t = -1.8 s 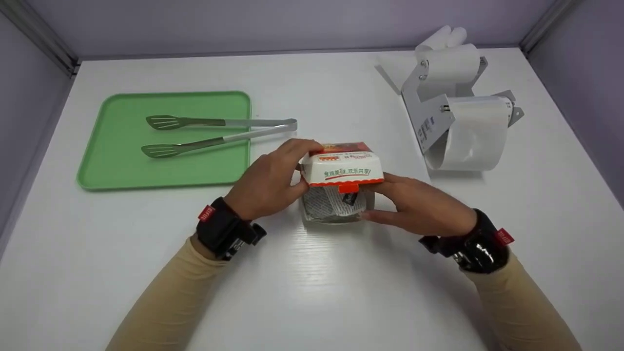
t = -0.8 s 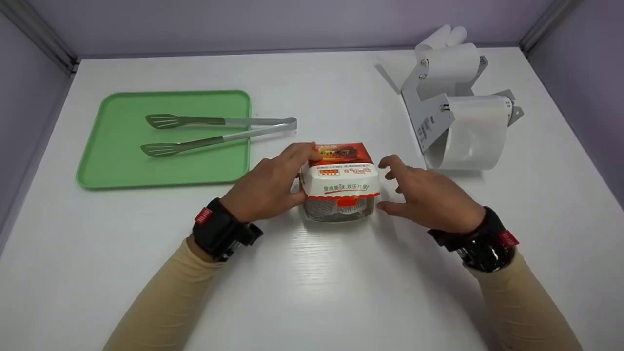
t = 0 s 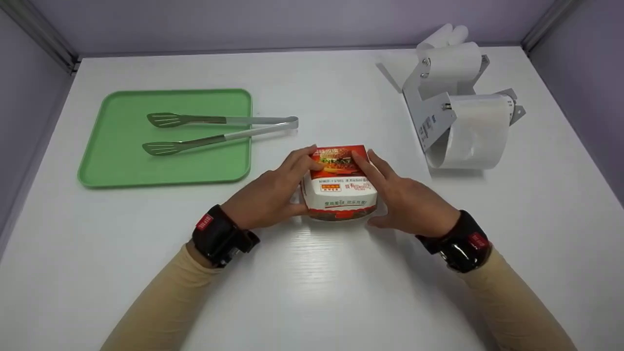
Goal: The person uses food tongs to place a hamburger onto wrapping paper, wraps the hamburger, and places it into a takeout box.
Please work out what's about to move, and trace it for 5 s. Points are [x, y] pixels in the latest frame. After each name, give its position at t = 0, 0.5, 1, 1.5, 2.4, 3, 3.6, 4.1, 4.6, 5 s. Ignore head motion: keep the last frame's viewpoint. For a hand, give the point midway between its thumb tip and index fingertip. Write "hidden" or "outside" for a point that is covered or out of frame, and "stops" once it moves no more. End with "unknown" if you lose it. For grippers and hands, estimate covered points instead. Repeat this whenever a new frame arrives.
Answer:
red and white burger takeout box: [339, 183] [339, 183] [341, 183] [339, 180] [336, 168] [337, 166] [339, 172] [338, 172] [338, 175] [336, 177]
left hand: [321, 189] [324, 190] [324, 190] [327, 190] [321, 167] [325, 166] stops
right hand: [364, 190] [363, 188] [362, 186] [361, 184] [351, 169] [354, 162] stops

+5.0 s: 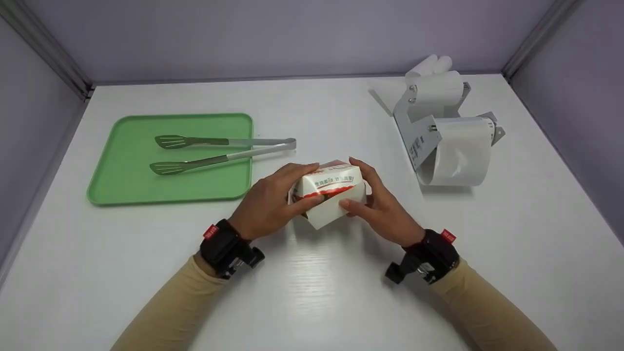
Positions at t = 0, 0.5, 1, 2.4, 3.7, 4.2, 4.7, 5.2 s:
red and white burger takeout box: [331, 193] [329, 192] [327, 196] [331, 188] [330, 188] stops
left hand: [322, 180] [319, 189] [323, 187] [317, 188] [315, 195] [316, 190] [319, 191] [320, 194]
right hand: [346, 180] [341, 183] [335, 188] [345, 185] [344, 189] [344, 185] [342, 187] [340, 191]

